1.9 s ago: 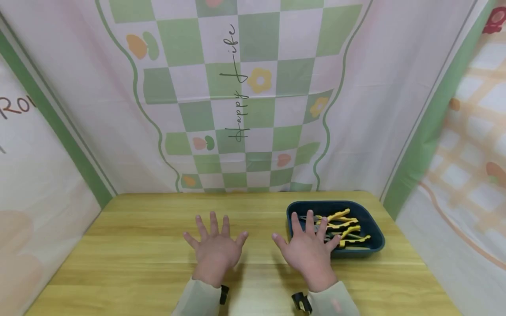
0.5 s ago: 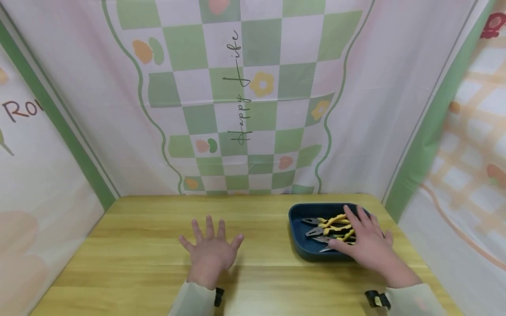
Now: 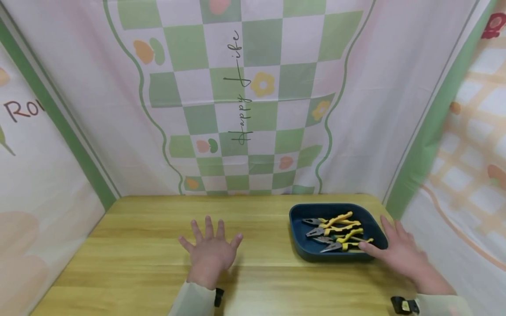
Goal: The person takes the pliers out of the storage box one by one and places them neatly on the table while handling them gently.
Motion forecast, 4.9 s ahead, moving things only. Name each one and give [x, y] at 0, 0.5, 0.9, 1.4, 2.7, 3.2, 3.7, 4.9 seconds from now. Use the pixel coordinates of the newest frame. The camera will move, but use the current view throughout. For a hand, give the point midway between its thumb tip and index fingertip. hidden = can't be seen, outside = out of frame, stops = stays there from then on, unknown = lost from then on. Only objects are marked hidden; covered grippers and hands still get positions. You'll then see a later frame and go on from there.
dark blue storage box: [338, 232] [337, 231] [336, 231] [336, 231] [326, 230] [316, 229] hidden [309, 230]
left hand: [242, 227] [242, 228] [243, 227] [242, 227] [242, 229] [241, 228] [241, 228] [257, 204]
right hand: [384, 228] [380, 236] [380, 234] [380, 233] [369, 231] [360, 230] unknown

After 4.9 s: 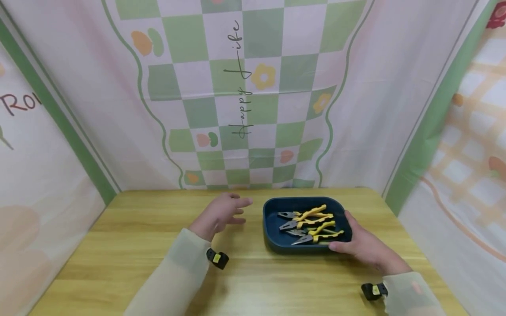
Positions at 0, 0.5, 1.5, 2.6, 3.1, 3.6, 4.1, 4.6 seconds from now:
left hand: [257, 198] [278, 185] [317, 208] [324, 222] [324, 221] [325, 216] [320, 217] [320, 221]

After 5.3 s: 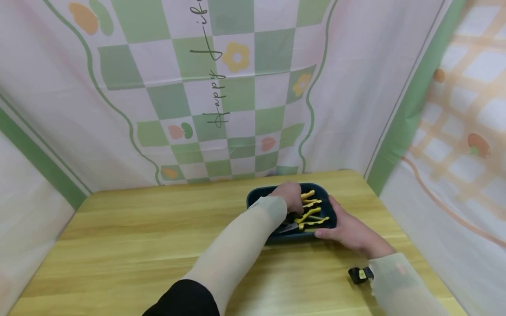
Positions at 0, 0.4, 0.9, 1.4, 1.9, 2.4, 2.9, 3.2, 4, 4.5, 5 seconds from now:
yellow and black combination pliers: [289, 207] [288, 203] [275, 193] [243, 187] [206, 204] [179, 225] [162, 235] [158, 239] [161, 235] [168, 232] [159, 232]
left hand: [308, 208] [309, 202] [295, 191] [264, 186] [228, 202] [204, 223] [187, 234] [184, 237] [188, 229] [182, 228] [175, 238]

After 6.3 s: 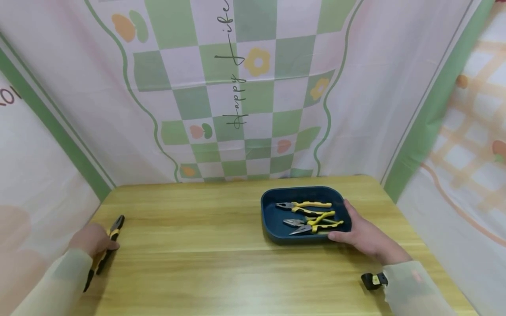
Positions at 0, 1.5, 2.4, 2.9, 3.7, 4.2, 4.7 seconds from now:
left hand: [122, 245] [129, 250] [150, 223] [218, 182] [314, 179] [336, 200] [339, 209]

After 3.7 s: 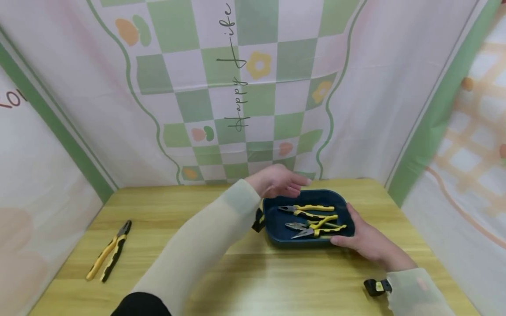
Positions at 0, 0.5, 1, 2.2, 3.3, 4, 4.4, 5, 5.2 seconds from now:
yellow needle-nose pliers: [316, 231] [316, 231] [316, 231] [317, 229] [321, 229] [318, 224] [311, 214] [284, 195] [263, 188]
left hand: [316, 182] [339, 203] [342, 212] [341, 229] [343, 231] [338, 224] [329, 215] [298, 191] [279, 187]

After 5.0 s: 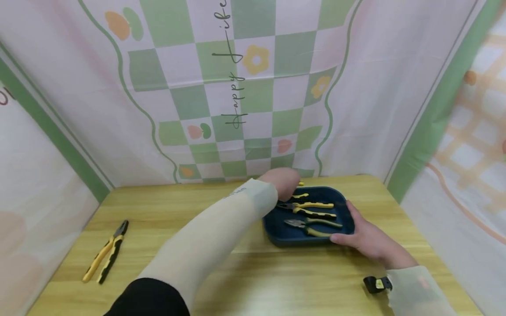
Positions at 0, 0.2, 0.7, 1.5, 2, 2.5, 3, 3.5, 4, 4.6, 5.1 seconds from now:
yellow needle-nose pliers: [283, 193] [262, 186] [212, 187] [193, 227] [192, 231] [192, 229] [192, 232] [190, 232] [174, 238] [148, 244] [133, 247]
left hand: [297, 190] [278, 185] [224, 186] [213, 227] [216, 230] [212, 226] [210, 231] [205, 237] [188, 244] [162, 251] [148, 253]

